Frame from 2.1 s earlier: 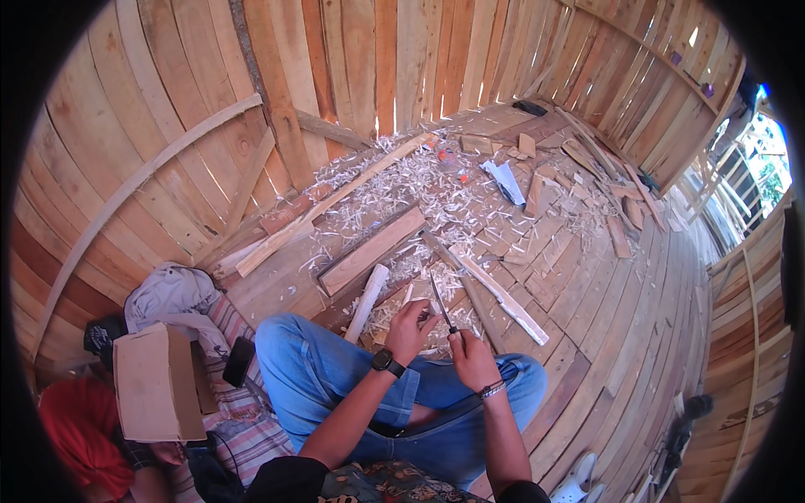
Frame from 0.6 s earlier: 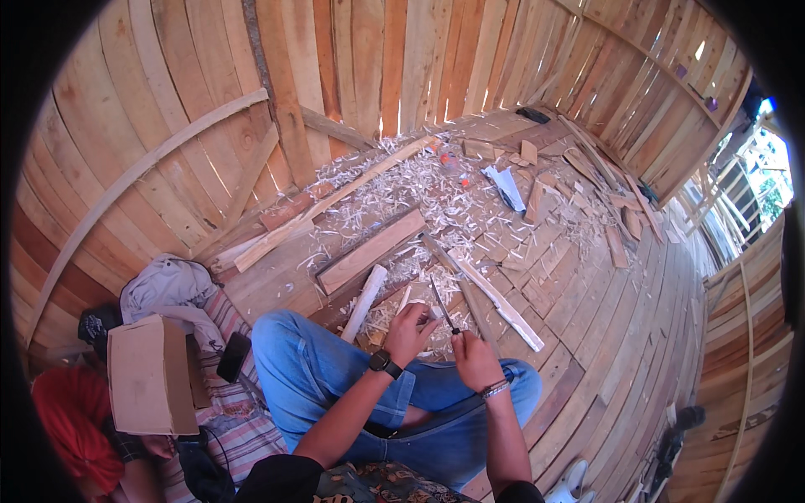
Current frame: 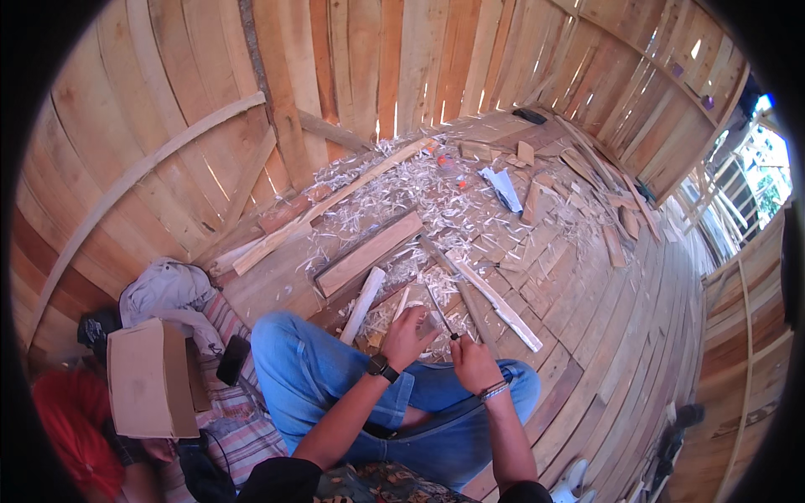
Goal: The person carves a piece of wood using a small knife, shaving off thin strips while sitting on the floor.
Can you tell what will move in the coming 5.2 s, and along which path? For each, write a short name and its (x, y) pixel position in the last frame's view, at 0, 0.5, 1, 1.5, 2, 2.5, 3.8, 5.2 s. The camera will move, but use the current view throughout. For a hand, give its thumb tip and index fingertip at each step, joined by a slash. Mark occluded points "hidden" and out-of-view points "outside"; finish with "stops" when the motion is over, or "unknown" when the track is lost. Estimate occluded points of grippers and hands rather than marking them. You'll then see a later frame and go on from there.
thick pale wooden stick: (364, 304) (364, 304) (371, 299) (372, 276) (462, 269) (466, 267) (479, 264) (467, 296)
left hand: (433, 328)/(421, 313) (395, 344)/(380, 334) (375, 325)/(364, 311) (358, 305)/(344, 294) (390, 312)/(383, 294) (390, 316)/(383, 300) (392, 320)/(385, 306) (390, 318)/(387, 307)

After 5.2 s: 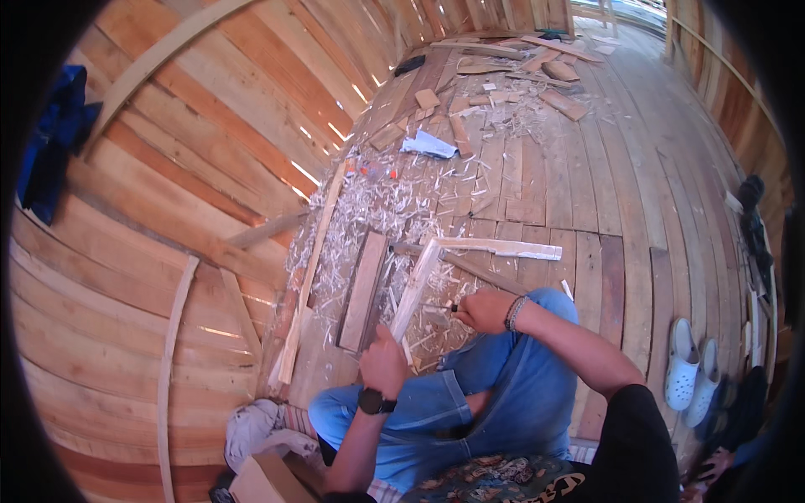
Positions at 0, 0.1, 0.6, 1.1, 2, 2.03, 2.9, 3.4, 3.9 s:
small knife with dark handle: (447, 308) (449, 307) (454, 309) (454, 312) (445, 327) (441, 331) (442, 344) (445, 318) (423, 284)
thick pale wooden stick: (413, 293) (386, 268) (324, 255) (351, 255) (368, 290) (391, 304) (396, 323) (353, 332) (385, 331)
flat pale piece of carving wood: (430, 314) (435, 316) (439, 316) (439, 319) (432, 328) (428, 330) (433, 331) (434, 310) (418, 291)
left hand: (388, 345)/(377, 339) (371, 340)/(357, 335) (341, 340)/(326, 336) (359, 343)/(342, 340) (364, 359)/(350, 355) (372, 363)/(360, 358) (379, 369)/(365, 366) (364, 361)/(347, 359) (395, 356)/(379, 353)
right hand: (458, 318)/(472, 321) (461, 316)/(475, 319) (466, 316)/(479, 319) (464, 320)/(476, 322) (457, 336)/(467, 335) (455, 339)/(465, 337) (454, 351)/(465, 346) (455, 331)/(462, 325) (434, 300)/(442, 294)

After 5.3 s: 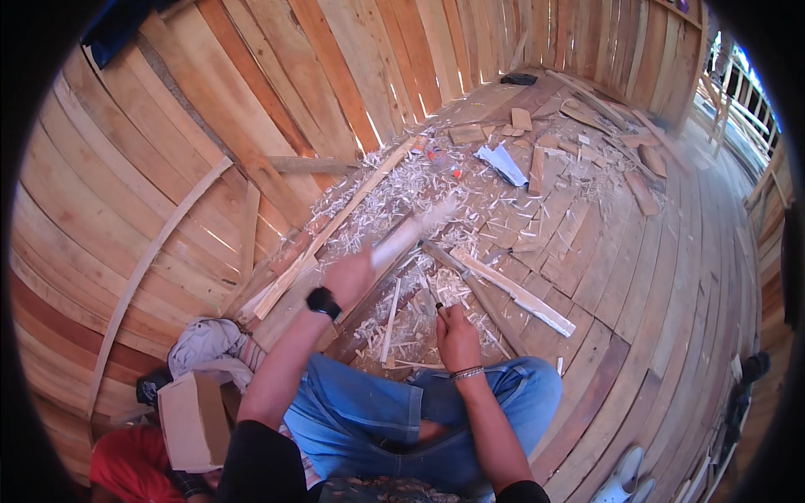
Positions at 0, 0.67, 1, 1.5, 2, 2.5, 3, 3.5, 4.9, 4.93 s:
thick pale wooden stick: (400, 238) (385, 203) (377, 207) (400, 263) (402, 275) (396, 265) (377, 225) (328, 196) (388, 313) (388, 313)
flat pale piece of carving wood: (426, 303) (434, 291) (439, 292) (435, 290) (421, 295) (420, 284) (433, 292) (431, 295) (415, 295) (413, 295)
left hand: (373, 257)/(367, 249) (353, 256)/(343, 241) (346, 275)/(336, 263) (366, 288)/(356, 277) (368, 297)/(360, 287) (365, 289)/(358, 278) (351, 277)/(344, 261) (336, 256)/(324, 249) (399, 296)/(397, 280) (396, 296)/(395, 282)

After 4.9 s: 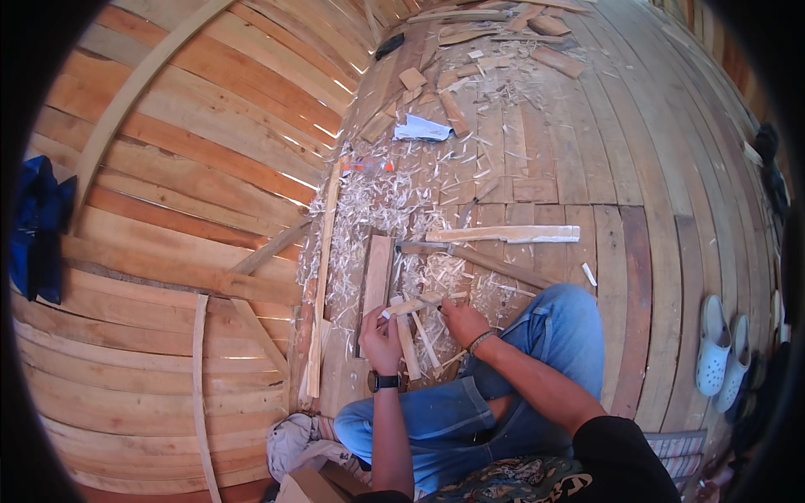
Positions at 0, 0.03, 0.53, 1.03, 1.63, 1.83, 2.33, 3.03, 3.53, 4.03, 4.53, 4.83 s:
small knife with dark handle: (431, 304) (431, 304) (429, 316) (427, 337) (436, 324) (433, 325) (441, 325) (444, 312) (452, 313) (449, 326) (460, 303) (463, 298)
flat pale piece of carving wood: (409, 306) (407, 307) (410, 318) (411, 336) (413, 337) (413, 337) (411, 338) (415, 328) (435, 352) (403, 320) (428, 333) (449, 323)
left hand: (394, 317)/(384, 305) (392, 318)/(384, 308) (396, 339)/(385, 329) (407, 362)/(393, 352) (413, 363)/(400, 355) (415, 363)/(402, 355) (407, 357)/(394, 350) (401, 328)/(389, 318) (432, 364)/(428, 364) (423, 352)/(417, 336) (429, 354)/(441, 346) (442, 355)/(448, 334)
right hand: (445, 315)/(449, 308) (444, 315)/(448, 308) (443, 327)/(449, 320) (443, 344)/(454, 340) (446, 326)/(458, 325) (444, 327)/(456, 323) (446, 328)/(459, 328) (458, 325)/(456, 335) (457, 323)/(462, 328) (455, 332)/(462, 335) (453, 333)/(463, 327) (453, 331)/(465, 325)

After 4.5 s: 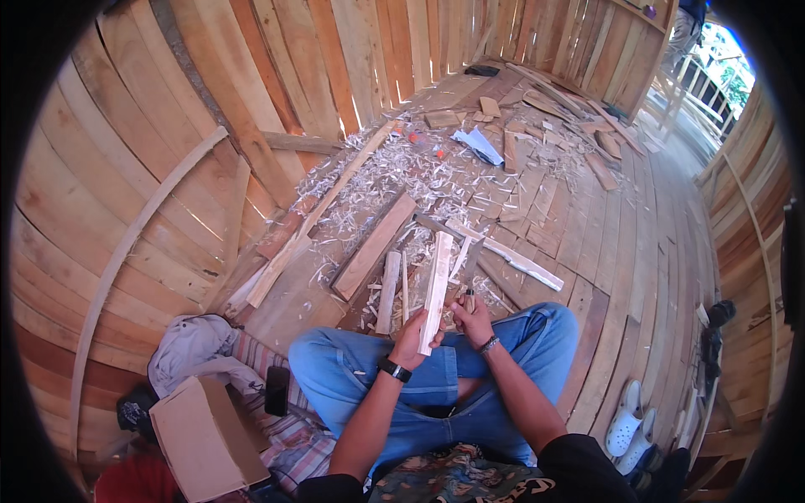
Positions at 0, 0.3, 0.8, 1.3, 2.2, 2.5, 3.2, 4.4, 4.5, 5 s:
small knife with dark handle: (469, 282) (476, 279) (503, 274) (508, 276) (496, 274) (484, 277) (433, 316) (439, 311) (440, 311) (443, 295)
flat pale piece of carving wood: (435, 292) (453, 293) (474, 286) (474, 288) (463, 276) (458, 285) (423, 291) (416, 298) (418, 297) (425, 283)
left hand: (426, 311)/(439, 309) (437, 317)/(444, 303) (435, 324)/(441, 319) (429, 318)/(434, 312) (444, 333)/(441, 320) (437, 322)/(438, 320) (416, 310)/(409, 316) (417, 306)/(410, 303) (419, 304)/(412, 300) (426, 290)/(422, 285)
right hand: (451, 304)/(459, 304) (453, 302)/(463, 302) (475, 289)/(484, 291) (479, 287)/(491, 290) (466, 296)/(479, 293) (460, 298)/(470, 297) (438, 321)/(444, 322) (444, 319)/(451, 325) (446, 318)/(452, 324) (446, 307)/(454, 309)

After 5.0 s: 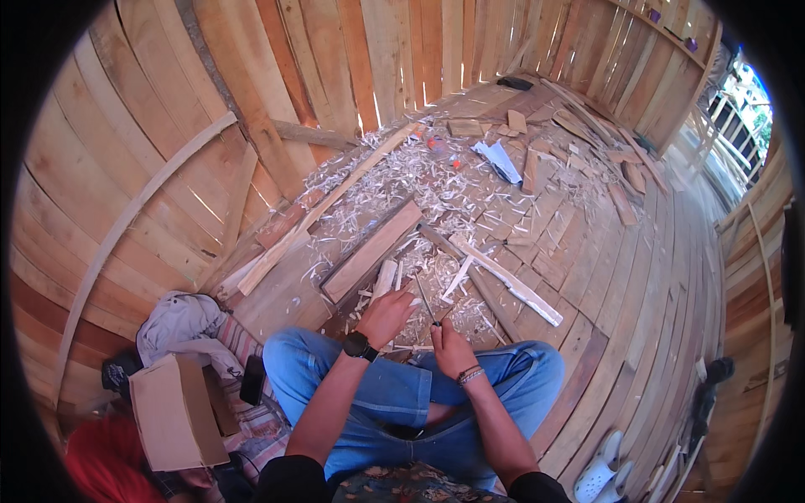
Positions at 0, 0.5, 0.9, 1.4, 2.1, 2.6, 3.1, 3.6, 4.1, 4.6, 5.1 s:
small knife with dark handle: (431, 316) (426, 341) (441, 335) (443, 318) (433, 321) (417, 339) (418, 338) (421, 333) (427, 338) (423, 346) (422, 332)
flat pale piece of carving wood: (414, 302) (414, 315) (420, 318) (416, 321) (408, 316) (403, 313) (402, 313) (406, 314) (410, 319) (403, 315) (410, 306)
left hand: (414, 309)/(410, 303) (403, 337)/(401, 328) (411, 341)/(412, 331) (413, 355)/(412, 343) (406, 339)/(413, 357) (401, 335)/(409, 349) (401, 333)/(408, 351) (407, 336)/(412, 356) (404, 336)/(407, 356) (395, 321)/(392, 343) (397, 317)/(391, 311)
right hand: (432, 329)/(441, 332) (428, 350)/(438, 349) (440, 341)/(448, 346) (436, 332)/(444, 344) (428, 332)/(436, 339) (427, 349)/(439, 349) (429, 346)/(440, 346) (437, 336)/(450, 341) (432, 341)/(441, 348) (427, 349)/(432, 351) (424, 337)/(428, 344)

